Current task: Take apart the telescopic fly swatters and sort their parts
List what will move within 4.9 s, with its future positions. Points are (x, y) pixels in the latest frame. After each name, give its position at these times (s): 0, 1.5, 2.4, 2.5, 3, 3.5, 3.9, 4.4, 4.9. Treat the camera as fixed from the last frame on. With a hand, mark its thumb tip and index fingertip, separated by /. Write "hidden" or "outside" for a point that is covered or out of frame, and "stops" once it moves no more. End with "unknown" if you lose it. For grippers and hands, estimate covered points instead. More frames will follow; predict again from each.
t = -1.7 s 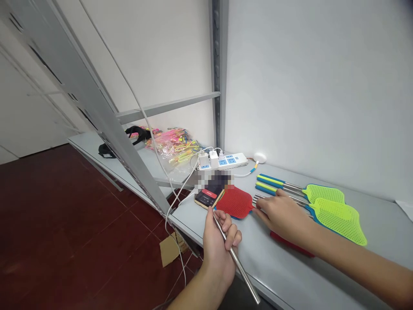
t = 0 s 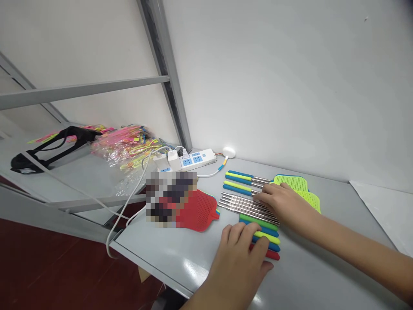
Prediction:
lime swatter head: (310, 201) (310, 201) (310, 201) (310, 201) (310, 201) (304, 219) (372, 185) outside hidden
lime handle grip: (237, 184) (237, 184) (237, 184) (237, 184) (237, 184) (238, 184) (261, 166) (302, 289) outside
steel telescopic rod: (257, 189) (257, 189) (257, 189) (257, 189) (257, 189) (257, 190) (301, 174) outside (394, 277)
left hand: (268, 265)/(266, 244) (241, 243)/(239, 230) (238, 243)/(240, 229) (239, 245)/(242, 231) (243, 254)/(250, 243) (241, 249)/(247, 236) (242, 248)/(247, 231) (302, 301)/(290, 284) outside
right hand: (268, 200)/(259, 204) (289, 259)/(292, 250) (287, 261)/(296, 269) (293, 259)/(297, 268) (274, 191)/(272, 193) (255, 190)/(260, 195) (293, 177)/(291, 181) outside outside

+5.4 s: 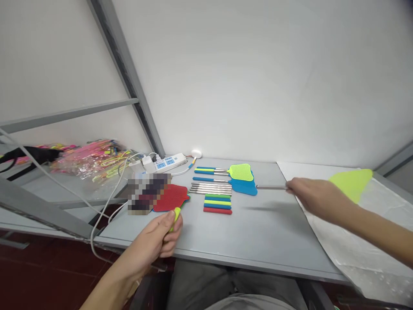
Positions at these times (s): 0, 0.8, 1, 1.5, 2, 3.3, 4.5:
lime swatter head: (352, 183) (310, 196) (309, 196) (307, 196) (307, 196) (265, 199) (306, 209)
lime handle grip: (174, 217) (221, 220) (220, 215) stops
steel telescopic rod: (281, 187) (260, 204) (259, 203) (258, 204) (258, 207) (217, 223) hidden
left hand: (186, 215)/(186, 235) (209, 218)/(212, 218) (209, 215)/(211, 215) (208, 215)/(209, 209) (208, 216)/(208, 210) (203, 233)/(198, 243) (192, 217)/(193, 235)
right hand: (287, 196)/(286, 199) (264, 204)/(263, 203) (264, 205)/(261, 201) (264, 207)/(260, 202) (263, 209)/(259, 204) (261, 198)/(259, 169) (304, 211)/(303, 205)

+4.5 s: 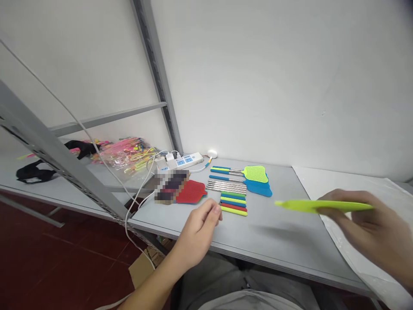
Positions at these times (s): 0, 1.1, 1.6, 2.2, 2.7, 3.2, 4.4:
lime swatter head: (326, 206) (195, 190) (192, 191) stops
steel telescopic rod: hidden (196, 240) (174, 232) (176, 222) (218, 182) (225, 179) (227, 179)
left hand: (217, 206)/(217, 222) (192, 195)/(192, 199) (148, 208)/(158, 214) (149, 203)/(161, 208) (193, 179)/(200, 178) (234, 203)/(240, 192) (247, 188)/(240, 179)
right hand: (323, 208)/(322, 202) (197, 207)/(194, 176) (190, 204)/(198, 184) (188, 205)/(192, 182) (229, 186)/(230, 191) (231, 177)/(229, 181) (281, 227)/(278, 216)

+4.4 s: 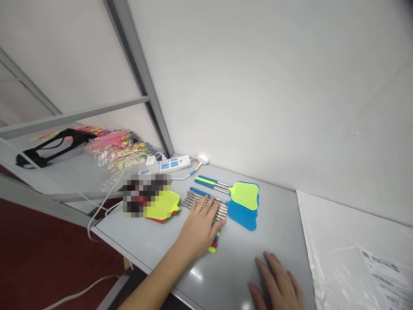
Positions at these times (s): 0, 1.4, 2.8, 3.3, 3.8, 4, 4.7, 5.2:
lime swatter head: (245, 195) (245, 195) (336, 305) (348, 286) (383, 268) (363, 277) (361, 306) (257, 280)
lime handle grip: (205, 181) (205, 181) (236, 251) (222, 287) (176, 247) (192, 271) (203, 254) (203, 256)
steel telescopic rod: (223, 187) (223, 187) hidden (250, 295) (281, 262) (270, 270) (263, 276) (338, 254)
left hand: (222, 222)/(220, 204) (219, 226)/(224, 220) (243, 274)/(239, 255) outside (170, 257)/(178, 258) (188, 275)/(199, 273) (189, 251)/(192, 252) (199, 257)/(201, 243)
right hand: (253, 283)/(256, 262) (233, 206)/(232, 205) (246, 267)/(250, 290) (250, 297)/(251, 306) (292, 268)/(288, 258) (276, 272)/(270, 263) (272, 279)/(263, 266) (303, 262)/(285, 253)

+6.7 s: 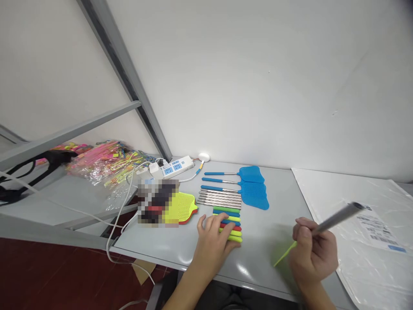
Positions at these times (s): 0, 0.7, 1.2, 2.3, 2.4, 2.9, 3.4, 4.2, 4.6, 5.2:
lime swatter head: (285, 254) (284, 229) (243, 231) (229, 238) (232, 244) (235, 254) (242, 258) (213, 232) (206, 231) (222, 238)
steel telescopic rod: (329, 223) (383, 276) (323, 242) (298, 240) (310, 234) (307, 226) (315, 225) (282, 235) (271, 230) (283, 235)
left hand: (239, 241)/(235, 228) (262, 250)/(251, 220) (233, 230)/(237, 224) (209, 234)/(220, 225) (215, 237)/(223, 224) (222, 232)/(219, 242) (224, 236)/(222, 247) (203, 207)/(200, 207) (196, 209)/(196, 204) (197, 249)/(216, 230)
right hand: (302, 228)/(300, 228) (355, 255)/(323, 244) (275, 231)/(273, 233) (307, 216)/(306, 244) (299, 210)/(303, 240) (313, 206)/(299, 234) (325, 206)/(307, 232) (318, 224)/(299, 217) (270, 237)/(265, 224) (257, 236)/(258, 244)

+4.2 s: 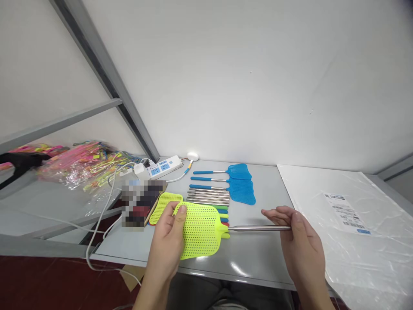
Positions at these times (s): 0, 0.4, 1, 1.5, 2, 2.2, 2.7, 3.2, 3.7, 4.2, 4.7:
lime swatter head: (199, 230) (192, 230) (207, 235) (216, 219) (226, 231) (222, 236) (220, 221) (215, 216) (193, 223) (190, 227) (172, 219)
steel telescopic rod: (265, 228) (255, 224) (266, 228) (274, 223) (282, 232) (290, 234) (286, 222) (275, 213) (295, 203) (262, 218) hidden
left hand: (188, 206)/(186, 207) (180, 208)/(182, 204) (181, 248)/(201, 228) (208, 214)/(204, 220) (209, 232)/(212, 236) (207, 229)/(207, 239) (204, 203)/(207, 202) (208, 216)/(206, 226) (190, 213)/(191, 210) (181, 217)/(187, 215) (146, 229)/(157, 230)
right hand: (296, 215)/(280, 210) (254, 231)/(249, 219) (242, 231)/(243, 238) (255, 224)/(249, 228) (259, 236)/(262, 247) (270, 236)/(262, 238) (256, 222)/(258, 227) (253, 215)/(251, 223) (275, 205)/(265, 201) (244, 219)/(240, 214) (194, 221)/(181, 215)

